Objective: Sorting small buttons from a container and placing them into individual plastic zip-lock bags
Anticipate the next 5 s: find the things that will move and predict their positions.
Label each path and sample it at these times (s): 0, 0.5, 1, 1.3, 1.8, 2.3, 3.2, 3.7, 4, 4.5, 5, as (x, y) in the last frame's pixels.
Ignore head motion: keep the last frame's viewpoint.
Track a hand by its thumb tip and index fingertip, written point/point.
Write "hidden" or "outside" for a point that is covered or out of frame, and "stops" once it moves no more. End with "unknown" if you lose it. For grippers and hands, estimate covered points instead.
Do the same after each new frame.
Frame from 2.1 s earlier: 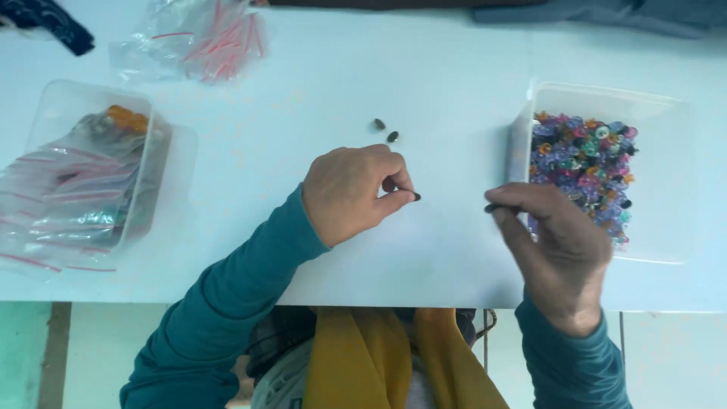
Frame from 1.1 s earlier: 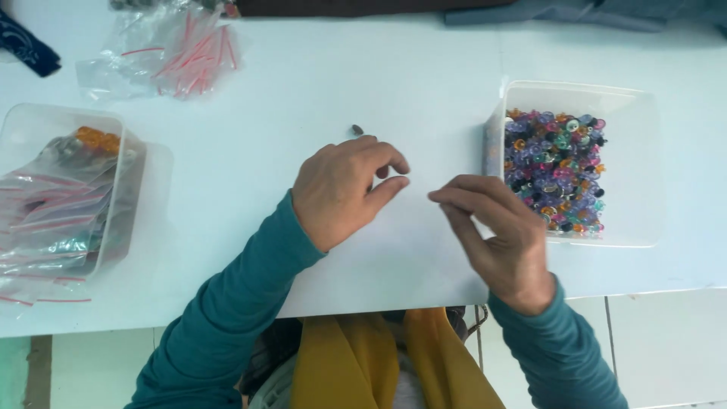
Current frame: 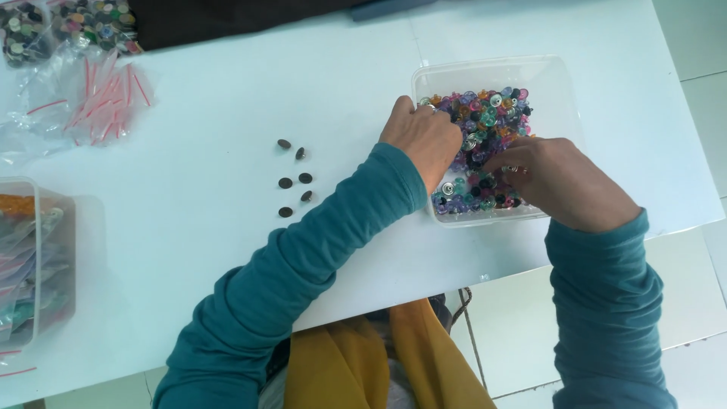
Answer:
left hand: (422, 151)/(434, 165) (445, 158)/(446, 179) (448, 162)/(453, 173) (452, 141)/(454, 158) (461, 165)/(448, 159) (442, 172)/(427, 168) (286, 239)/(281, 238) (305, 213)/(304, 205) (440, 159)/(458, 133) (445, 142)/(457, 117) (458, 119)/(460, 115)
right hand: (511, 174)/(484, 170) (522, 166)/(500, 156) (487, 178)/(491, 168) (490, 171)/(481, 167) (494, 171)/(486, 158) (488, 172)/(489, 167) (313, 228)/(312, 222) (365, 230)/(358, 218) (514, 134)/(498, 119) (491, 186)/(461, 162) (509, 123)/(500, 113)

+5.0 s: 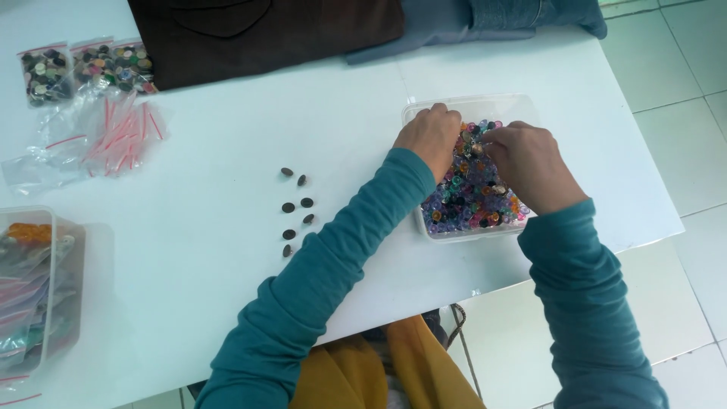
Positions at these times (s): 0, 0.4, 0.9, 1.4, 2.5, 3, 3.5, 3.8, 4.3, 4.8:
small clear zip-lock bag: hidden hidden hidden hidden hidden (146, 234) (154, 230) (195, 172) (233, 169) (236, 171)
spare clear zip-lock bags: hidden hidden hidden hidden hidden hidden (193, 250) (153, 233) stops
left hand: (445, 143)/(447, 139) (432, 136)/(430, 134) (289, 152)/(288, 146) (289, 163)/(290, 158) (107, 155)/(67, 125) outside (16, 159)/(7, 134) (208, 179)/(214, 162) (237, 167)/(226, 170) (231, 164)/(226, 184)
right hand: (491, 146)/(482, 137) (485, 151)/(483, 143) (323, 172)/(321, 166) (311, 158)/(312, 149) (111, 120)/(92, 118) (172, 228)/(160, 233) (179, 216)/(181, 212) (217, 166)/(218, 167) (238, 179)/(235, 164) (246, 185)/(252, 178)

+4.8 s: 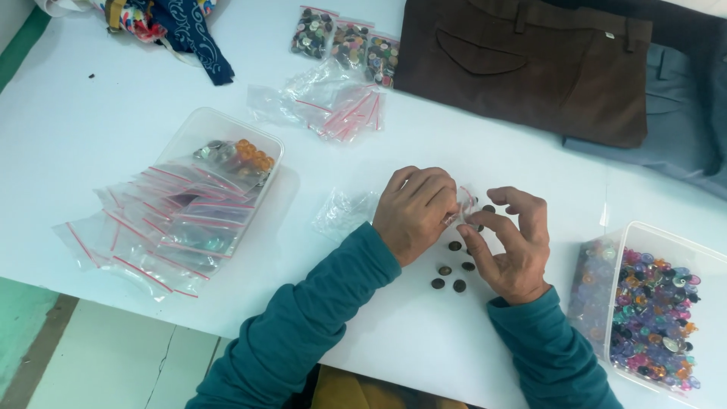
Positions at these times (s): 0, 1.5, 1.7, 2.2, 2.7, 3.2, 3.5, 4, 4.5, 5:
dark round button: (476, 227) (476, 227) (476, 227) (476, 227) (476, 227) hidden hidden hidden (483, 207) hidden
small clear zip-lock bag: (461, 207) (452, 197) (453, 199) (450, 201) (449, 203) (445, 189) (447, 191) (449, 196) (453, 205) (449, 197)
left hand: (458, 198)/(446, 213) (467, 224)/(466, 172) (465, 226)/(465, 176) (462, 225)/(462, 177) (465, 227)/(464, 178) (462, 216)/(457, 167) (464, 218)/(459, 168) (464, 222)/(461, 181) (468, 234)/(468, 192) (465, 223)/(461, 183)
right hand: (465, 224)/(472, 220) (479, 205)/(483, 188) (477, 206)/(477, 198) (486, 203)/(484, 192) (479, 211)/(471, 199) (470, 220)/(475, 204) (453, 226)/(453, 214) (488, 204)/(493, 191) (478, 213)/(483, 200) (489, 209)/(486, 202)

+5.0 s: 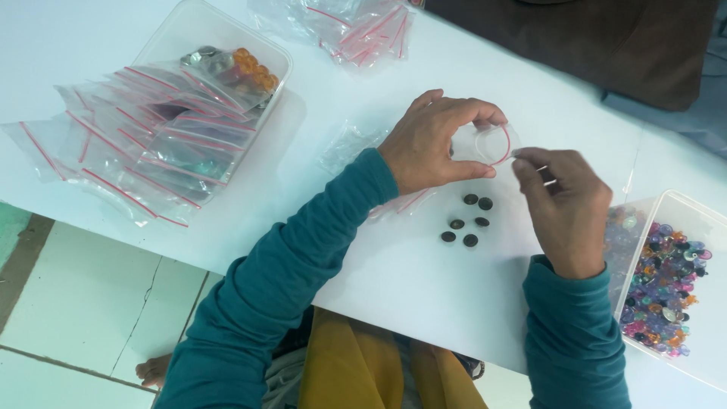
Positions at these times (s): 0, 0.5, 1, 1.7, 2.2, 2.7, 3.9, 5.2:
dark round button: (485, 203) hidden hidden (501, 158) hidden hidden hidden hidden
dark round button: (482, 222) (482, 222) (482, 222) (482, 222) (482, 222) hidden (492, 232) (527, 191)
small clear zip-lock bag: (482, 143) (482, 142) (483, 146) (485, 154) (486, 147) (486, 149) (486, 151) (493, 179)
left hand: (495, 175)/(499, 128) (493, 172)/(500, 117) (494, 179)/(500, 130) (495, 187)/(503, 138) (492, 179)/(499, 130) (491, 179)/(499, 132) (495, 185)/(502, 135) (497, 210)/(512, 164)
right hand: (522, 162)/(519, 154) (468, 201)/(463, 185) (501, 181)/(508, 165) (522, 161)/(527, 153) (490, 201)/(493, 195) (454, 214)/(447, 214) (492, 223)/(481, 205) (538, 176)/(543, 170)

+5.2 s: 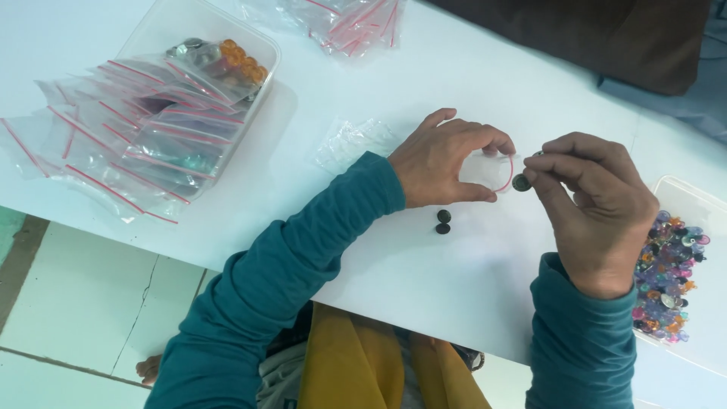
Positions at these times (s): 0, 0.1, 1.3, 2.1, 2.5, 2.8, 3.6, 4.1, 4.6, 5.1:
dark round button: (443, 228) (443, 228) hidden (521, 184) hidden hidden hidden hidden hidden hidden
small clear zip-lock bag: (487, 170) (487, 170) (487, 129) (490, 150) (492, 162) (493, 159) (493, 136) (517, 126) (532, 136) (522, 126)
left hand: (492, 201)/(506, 154) (494, 200)/(505, 155) (496, 160)/(499, 107) (497, 183)/(504, 137) (500, 197)/(509, 148) (499, 192)/(513, 141) (490, 117)/(513, 119) (501, 167)/(503, 140) (499, 178)/(499, 155) (500, 159)/(496, 147)
right hand: (531, 166)/(536, 160) (526, 166)/(531, 159) (428, 237)/(421, 241) (525, 190)/(528, 183) (529, 172)/(537, 162) (540, 161)/(544, 157) (481, 157)/(498, 129) (513, 148)/(513, 143) stops

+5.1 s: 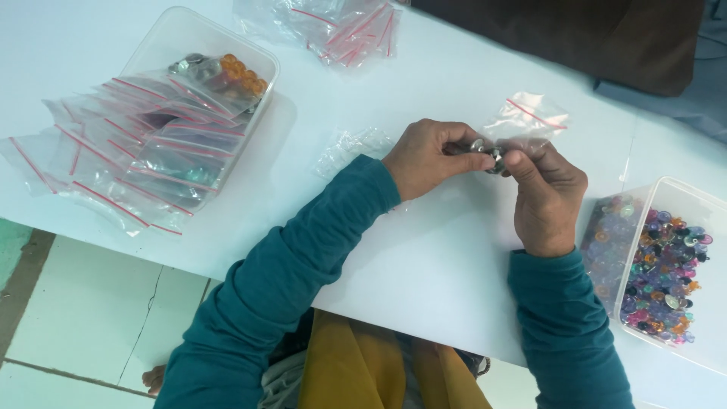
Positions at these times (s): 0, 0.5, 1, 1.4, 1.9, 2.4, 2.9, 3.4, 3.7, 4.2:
small clear zip-lock bag: (515, 132) (515, 133) (507, 139) (513, 130) (521, 137) (510, 152) (520, 139) (506, 141) (506, 143) (514, 162)
left hand: (493, 165)/(490, 153) (493, 149)/(490, 147) (496, 161)/(489, 161) (502, 154)/(497, 152) (498, 165)/(492, 157) (496, 179)/(487, 174) (500, 152)/(501, 148) (499, 162)/(494, 154) (501, 170)/(493, 164) (504, 182)/(493, 180)
right hand: (505, 149)/(503, 150) (504, 150)/(505, 147) (509, 149)/(502, 165) (500, 157)/(504, 168) (515, 150)/(511, 147) (500, 157)/(505, 157) (495, 158)/(495, 157) (505, 152)/(512, 153) (509, 153)/(512, 158) (523, 149)/(523, 149)

